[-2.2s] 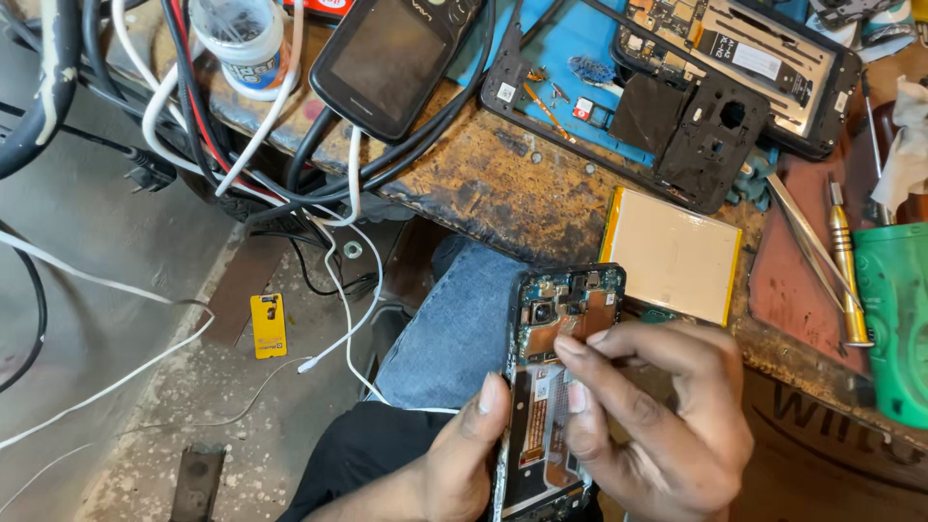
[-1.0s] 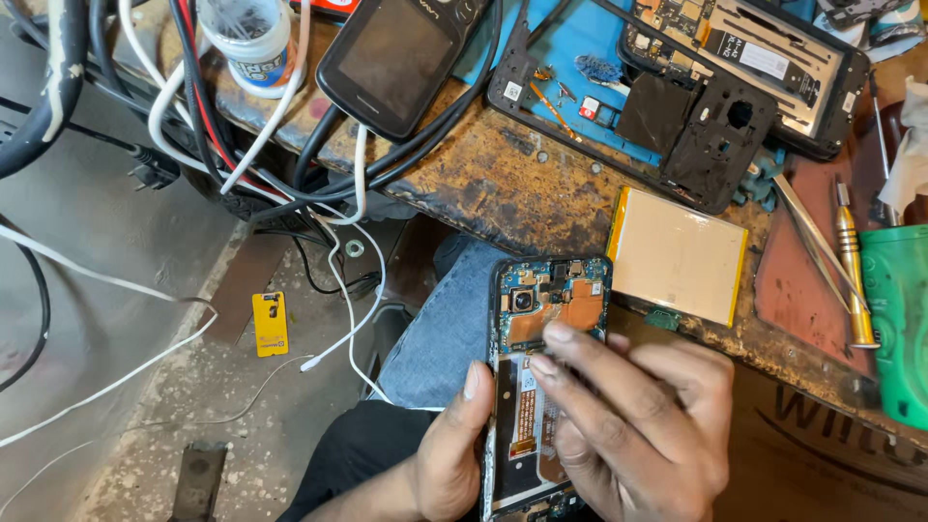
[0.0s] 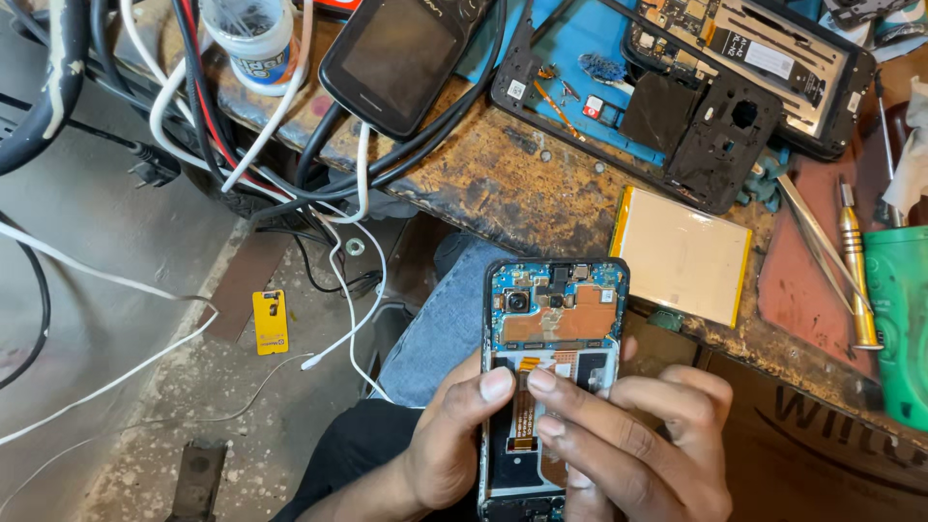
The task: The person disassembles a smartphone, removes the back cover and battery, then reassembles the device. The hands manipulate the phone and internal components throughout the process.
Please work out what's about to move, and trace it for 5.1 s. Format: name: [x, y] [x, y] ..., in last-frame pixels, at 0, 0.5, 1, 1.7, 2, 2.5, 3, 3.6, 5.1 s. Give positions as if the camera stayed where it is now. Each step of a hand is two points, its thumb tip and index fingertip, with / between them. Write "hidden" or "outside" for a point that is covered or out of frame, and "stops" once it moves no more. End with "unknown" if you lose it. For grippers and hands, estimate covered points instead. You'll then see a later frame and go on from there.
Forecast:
opened smartphone: [551, 389] [553, 391] [562, 398] [576, 389] [576, 388] [572, 385] [561, 392] [557, 388] [570, 391]
left hand: [495, 372]/[586, 342] [501, 377]/[587, 341] [504, 382]/[568, 346] [534, 420]/[568, 328] [536, 418]/[569, 326] [531, 408]/[567, 324] [521, 391]/[561, 314] [508, 375]/[565, 322] [510, 419]/[567, 324]
right hand: [567, 434]/[557, 420] [581, 440]/[574, 424] [640, 418]/[707, 350] [582, 404]/[620, 298] [574, 397]/[594, 308] [572, 381]/[579, 309] [563, 373]/[575, 312] [552, 359]/[571, 302] [569, 400]/[583, 317]

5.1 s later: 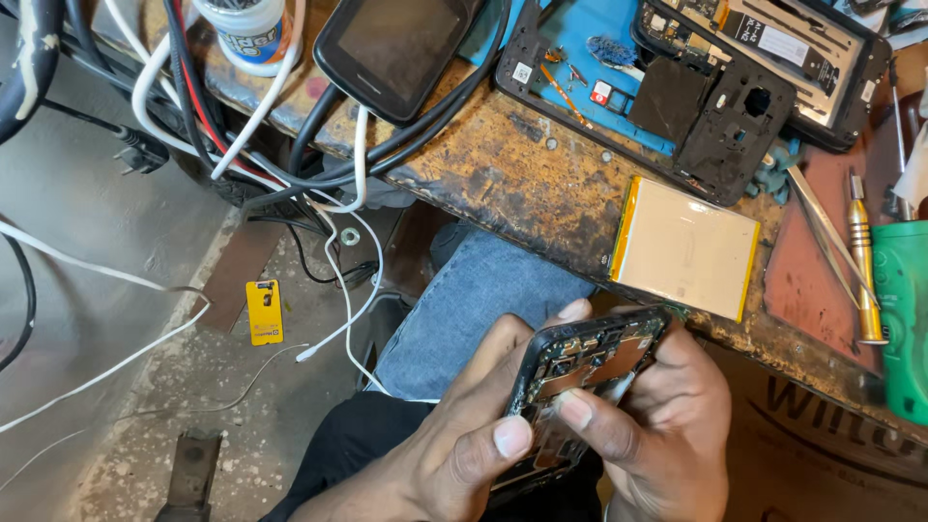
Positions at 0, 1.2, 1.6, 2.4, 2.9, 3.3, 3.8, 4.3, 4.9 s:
opened smartphone: [577, 389] [580, 388] [585, 390] [582, 393] [595, 384] [599, 383] [578, 387] [582, 390] [577, 399]
left hand: [518, 419]/[574, 320] [517, 431]/[567, 321] [513, 429]/[571, 324] [519, 424]/[564, 321] [524, 430]/[570, 335] [524, 440]/[573, 336] [526, 404]/[575, 316] [524, 402]/[573, 318] [554, 444]/[573, 351]
right hand: [576, 397]/[590, 312] [575, 404]/[594, 321] [579, 407]/[598, 324] [585, 419]/[599, 335] [576, 418]/[584, 363] [582, 421]/[588, 359] [578, 399]/[585, 326] [582, 390]/[587, 317] [573, 427]/[597, 343]

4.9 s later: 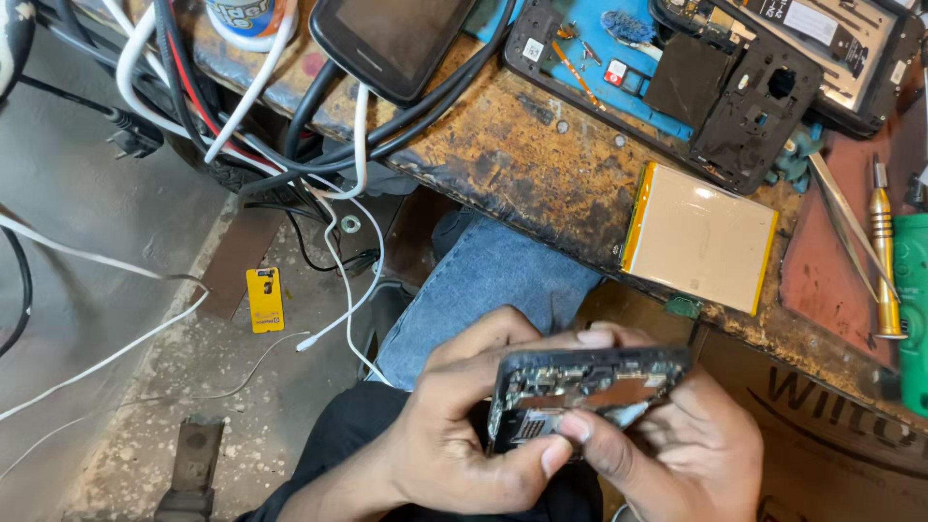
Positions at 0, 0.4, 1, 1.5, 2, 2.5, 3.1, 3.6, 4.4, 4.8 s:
opened smartphone: [583, 394] [594, 402] [581, 406] [575, 403] [571, 402] [562, 397] [565, 396] [568, 398] [474, 367] [464, 365]
yellow-edged phone battery: [699, 238] [699, 238] [699, 238] [699, 238] [699, 238] [699, 238] [699, 238] [699, 238] [697, 245] [831, 433]
left hand: [559, 442]/[581, 345] [556, 446]/[585, 371] [532, 444]/[567, 378] [535, 434]/[563, 378] [542, 433]/[551, 385] [537, 402]/[545, 377] [537, 410]/[549, 384] [544, 411]/[564, 367] [380, 322]/[445, 216] [344, 306]/[434, 210]
right hand: [578, 422]/[604, 336] [588, 434]/[617, 357] [579, 433]/[605, 369] [578, 431]/[597, 370] [575, 422]/[590, 364] [571, 410]/[586, 360] [572, 408]/[592, 361] [580, 405]/[598, 350] [677, 333]/[718, 286] [812, 388]/[805, 368]

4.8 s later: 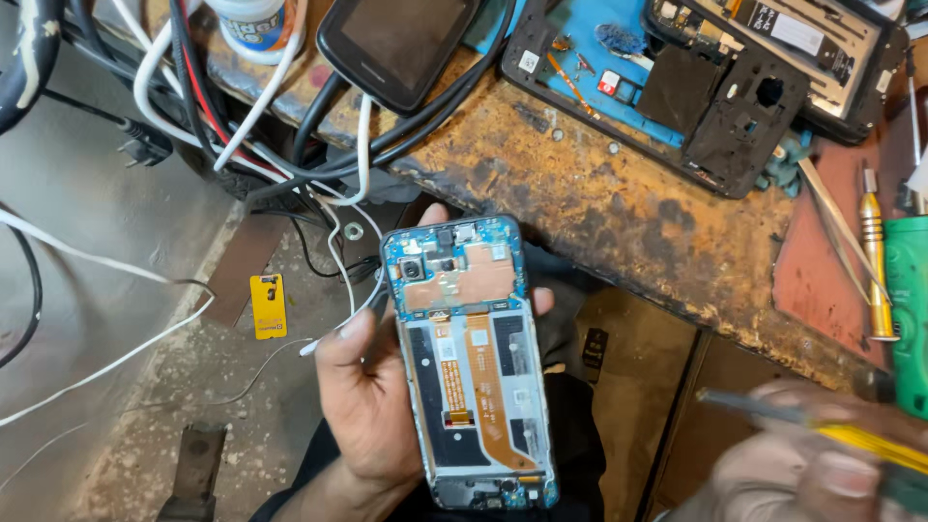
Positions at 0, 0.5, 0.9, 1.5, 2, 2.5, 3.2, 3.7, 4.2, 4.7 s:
opened smartphone: [470, 364] [438, 353] [432, 345] [474, 350] [512, 355] [547, 371] [562, 381] [558, 377] stops
yellow-edged phone battery: [826, 428] [574, 331] [662, 439] [499, 395] [518, 395] [532, 405] [540, 409] [540, 407] [539, 408] [532, 408]
left hand: [355, 307]/[440, 216] [314, 306]/[397, 211] [323, 315]/[391, 212] [399, 351]/[438, 238] [529, 391]/[503, 289] [560, 417]/[553, 313] [565, 422]/[571, 330] [566, 421]/[571, 317] [568, 421]/[571, 321] [559, 413]/[565, 320]
right hand: [808, 386]/[801, 365] [587, 351]/[609, 327] [695, 422]/[674, 399] [551, 388]/[576, 376] [580, 380]/[616, 314] [593, 386]/[606, 339] [600, 399]/[611, 350] [602, 401]/[614, 347] [603, 394]/[620, 348] [594, 390]/[611, 346]

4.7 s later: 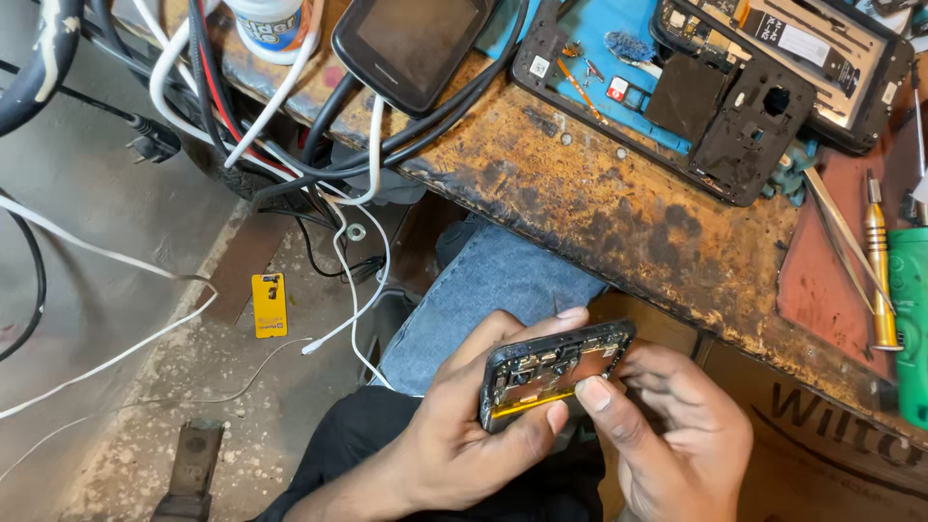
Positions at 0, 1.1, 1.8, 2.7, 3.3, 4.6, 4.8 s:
opened smartphone: [554, 374] [94, 325] [118, 323] [185, 301] [305, 281] [640, 212] [653, 219]
yellow-edged phone battery: [534, 409] [173, 365] [158, 348] [237, 314] [363, 309] hidden hidden
black charging cable: hidden hidden hidden [452, 406] [514, 384] [576, 391] [562, 371]
left hand: [562, 413]/[569, 320] [67, 356]/[44, 287] outside/[13, 213] outside/[140, 176] [78, 319]/[286, 92] [666, 170]/[668, 122] [689, 194]/[683, 158]
right hand: [595, 392]/[613, 349] [382, 269]/[372, 259] [343, 308]/[336, 308] [473, 423]/[481, 371] [520, 402]/[541, 371] [610, 372]/[610, 340] [603, 350]/[597, 319]

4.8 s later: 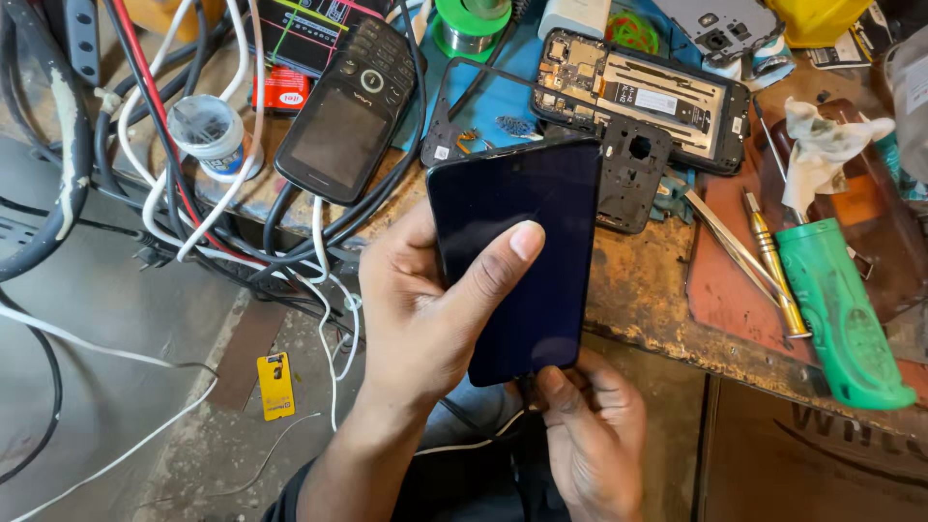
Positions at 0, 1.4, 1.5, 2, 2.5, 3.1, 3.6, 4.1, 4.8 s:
opened smartphone: [515, 258] [385, 290] [362, 285] [339, 280] [379, 283] [298, 292] [336, 279] [470, 255] [526, 271]
black charging cable: [525, 399] [572, 414] [527, 402] [487, 409] [494, 413] [473, 437] [491, 406] [527, 387] [502, 390]
left hand: [529, 237]/[529, 212] [361, 281]/[356, 235] [322, 268]/[333, 229] [260, 242]/[285, 199] [326, 260]/[336, 213] [215, 266]/[250, 260] [274, 268]/[296, 231] [467, 232]/[464, 197] [542, 249]/[529, 233]
right hand: [555, 373]/[548, 347] [600, 416]/[546, 406] [544, 416]/[516, 397] [487, 417]/[479, 408] [486, 413]/[487, 392] [463, 445]/[476, 419] [484, 411]/[491, 407] [529, 386]/[517, 386] [708, 354]/[721, 339]

